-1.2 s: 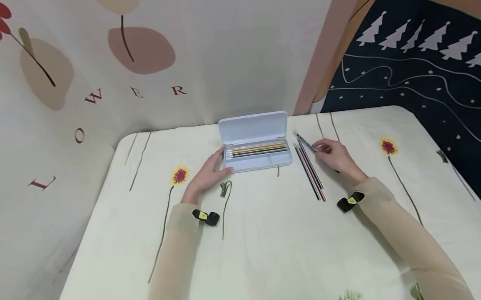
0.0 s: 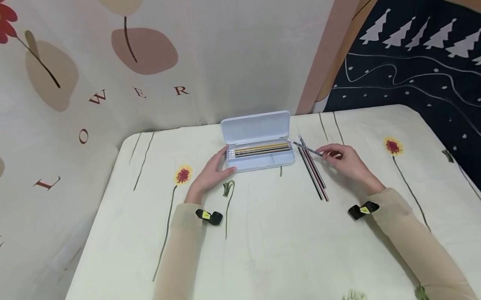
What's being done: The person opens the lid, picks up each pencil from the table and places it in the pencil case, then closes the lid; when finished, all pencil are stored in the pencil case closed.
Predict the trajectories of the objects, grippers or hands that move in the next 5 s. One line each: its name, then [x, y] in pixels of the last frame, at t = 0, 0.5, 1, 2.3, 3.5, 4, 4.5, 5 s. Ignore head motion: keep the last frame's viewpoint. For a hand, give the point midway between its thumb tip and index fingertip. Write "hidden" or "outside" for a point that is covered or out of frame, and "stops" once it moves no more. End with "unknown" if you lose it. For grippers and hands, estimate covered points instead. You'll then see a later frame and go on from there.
blue striped pencil: [316, 152] [307, 154] [292, 150] [257, 151] stops
right hand: [315, 154] [307, 154] [291, 151] [255, 149] [276, 143] [292, 145] [302, 149] [307, 153]

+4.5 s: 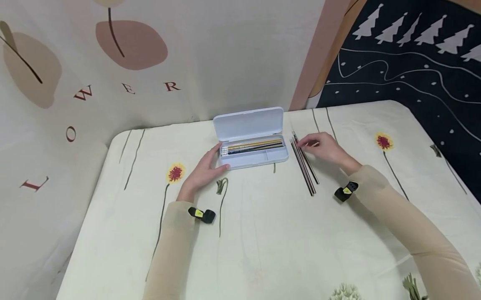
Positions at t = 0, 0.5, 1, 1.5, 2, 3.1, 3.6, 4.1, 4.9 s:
black striped pencil: [306, 158] [306, 158] [305, 156] [307, 152] [310, 149] [307, 151] [298, 152] [287, 150] [271, 144]
right hand: [295, 146] [301, 150] [297, 150] [298, 147] [303, 146] [306, 152] [297, 152] [286, 149] [265, 144]

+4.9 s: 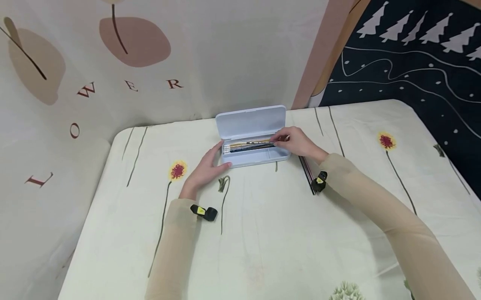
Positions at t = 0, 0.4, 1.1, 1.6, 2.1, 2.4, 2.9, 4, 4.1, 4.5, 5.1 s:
black striped pencil: [274, 142] [263, 138] [254, 143] stops
right hand: [268, 142] [258, 139] [248, 142] [248, 144] [250, 143] [255, 141] [267, 141] [293, 142] [294, 143] [299, 147] [299, 152]

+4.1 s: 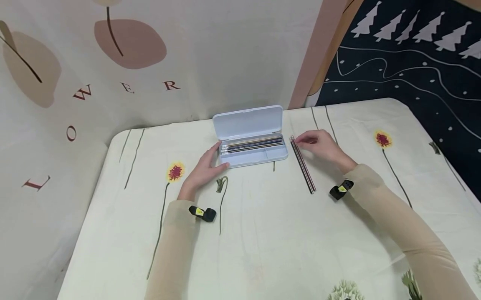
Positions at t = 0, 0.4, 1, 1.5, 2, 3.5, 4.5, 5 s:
red striped pencil: [304, 163] [304, 163] [304, 163] [302, 163] [304, 161] [307, 146] [292, 141] [280, 139]
right hand: [291, 142] [296, 147] [296, 151] [293, 153] [294, 151] [299, 143] [280, 137] [267, 136]

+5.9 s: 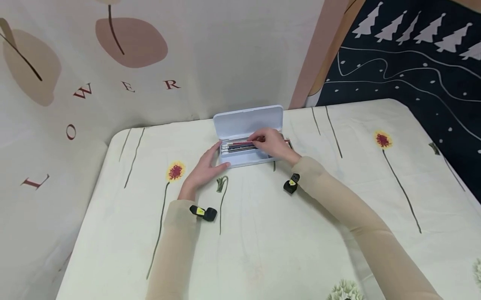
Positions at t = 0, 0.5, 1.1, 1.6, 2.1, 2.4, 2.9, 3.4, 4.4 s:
right hand: [245, 142] [240, 140] [239, 140] [241, 139] [251, 137] [259, 136] [275, 137] [287, 139] [295, 151]

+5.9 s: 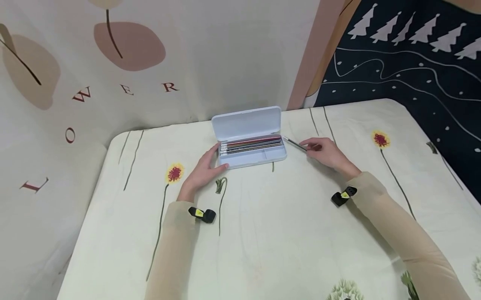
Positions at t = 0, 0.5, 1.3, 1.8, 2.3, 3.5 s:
dark green striped pencil: [307, 151] [303, 147] [281, 144] [264, 145] [255, 146] [250, 147]
right hand: [299, 148] [296, 146] [274, 144] [257, 143] [244, 146] [243, 144]

